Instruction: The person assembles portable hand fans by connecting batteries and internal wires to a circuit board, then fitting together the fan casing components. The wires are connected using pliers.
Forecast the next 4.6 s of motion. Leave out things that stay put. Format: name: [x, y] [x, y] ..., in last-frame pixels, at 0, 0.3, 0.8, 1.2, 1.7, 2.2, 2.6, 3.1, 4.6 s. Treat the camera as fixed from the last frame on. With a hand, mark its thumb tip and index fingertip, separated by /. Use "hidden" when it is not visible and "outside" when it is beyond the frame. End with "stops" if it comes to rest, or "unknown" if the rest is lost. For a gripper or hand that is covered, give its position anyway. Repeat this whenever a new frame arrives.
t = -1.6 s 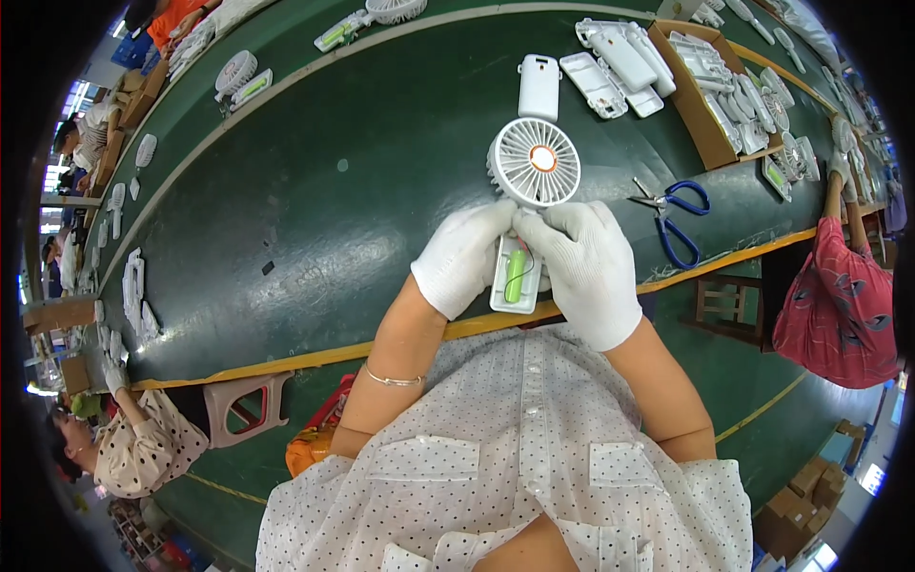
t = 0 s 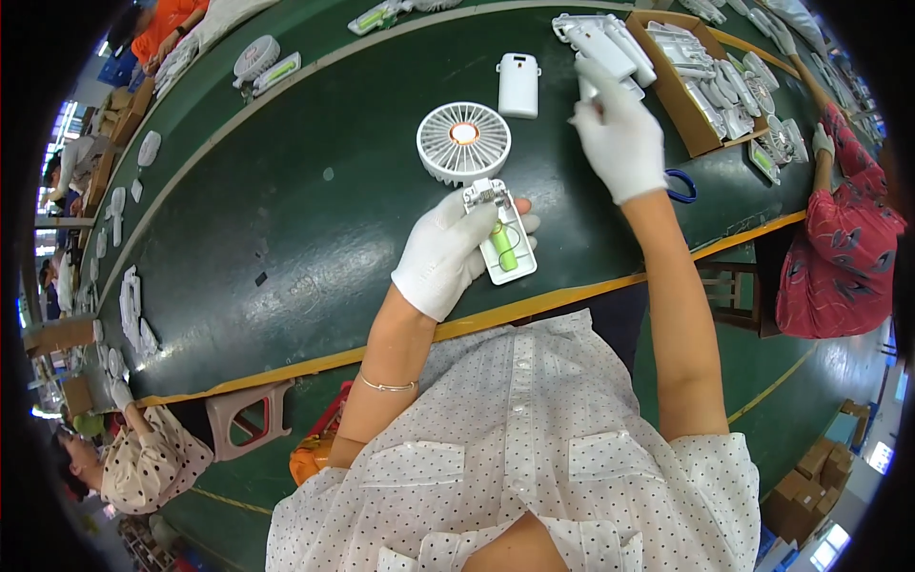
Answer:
white portable hand fan: [480, 183] [468, 175] [460, 174] [481, 175] [461, 198] [485, 207] [475, 185] [452, 193] [474, 188]
white plastic fan handle cover: [589, 82] [566, 188] [555, 198] [503, 214] [497, 242] [505, 255] [488, 226] [487, 226] [493, 253]
left hand: [494, 215]/[508, 203] [486, 201]/[498, 187] [485, 202]/[489, 183] [502, 224]/[502, 179] [487, 225]/[493, 181] [505, 227]/[510, 190] [494, 210]/[498, 181] [476, 195]/[492, 174] [448, 195]/[507, 188]
right hand: [582, 104]/[583, 68] [600, 203]/[594, 167] [562, 220]/[560, 170] [514, 237]/[521, 182] [519, 278]/[512, 252] [506, 280]/[505, 251] [510, 244]/[502, 185] [496, 254]/[516, 192] [529, 252]/[484, 273]

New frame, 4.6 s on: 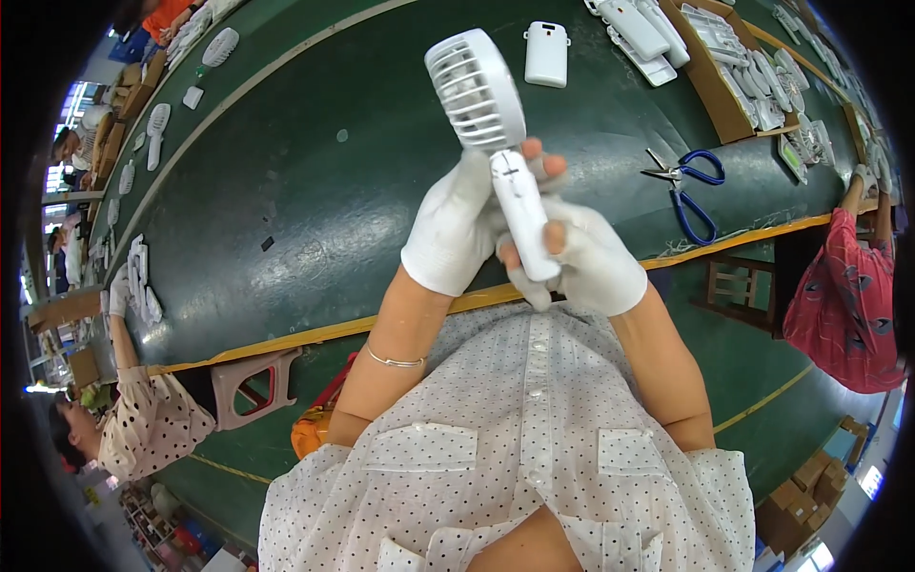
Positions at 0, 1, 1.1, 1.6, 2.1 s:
white portable hand fan: [500, 150] [485, 144] [480, 151] [407, 127] [271, 7]
white plastic fan handle cover: [520, 216] [517, 189] [521, 192] [421, 172] hidden
left hand: [473, 154]/[534, 155] [498, 168]/[511, 148] [490, 160]/[509, 145] [381, 120]/[428, 130] [307, 9]/[279, 16]
right hand: [558, 220]/[506, 242] [499, 223]/[513, 202] [505, 223]/[521, 200] [515, 208]/[495, 224] [571, 190]/[533, 168]

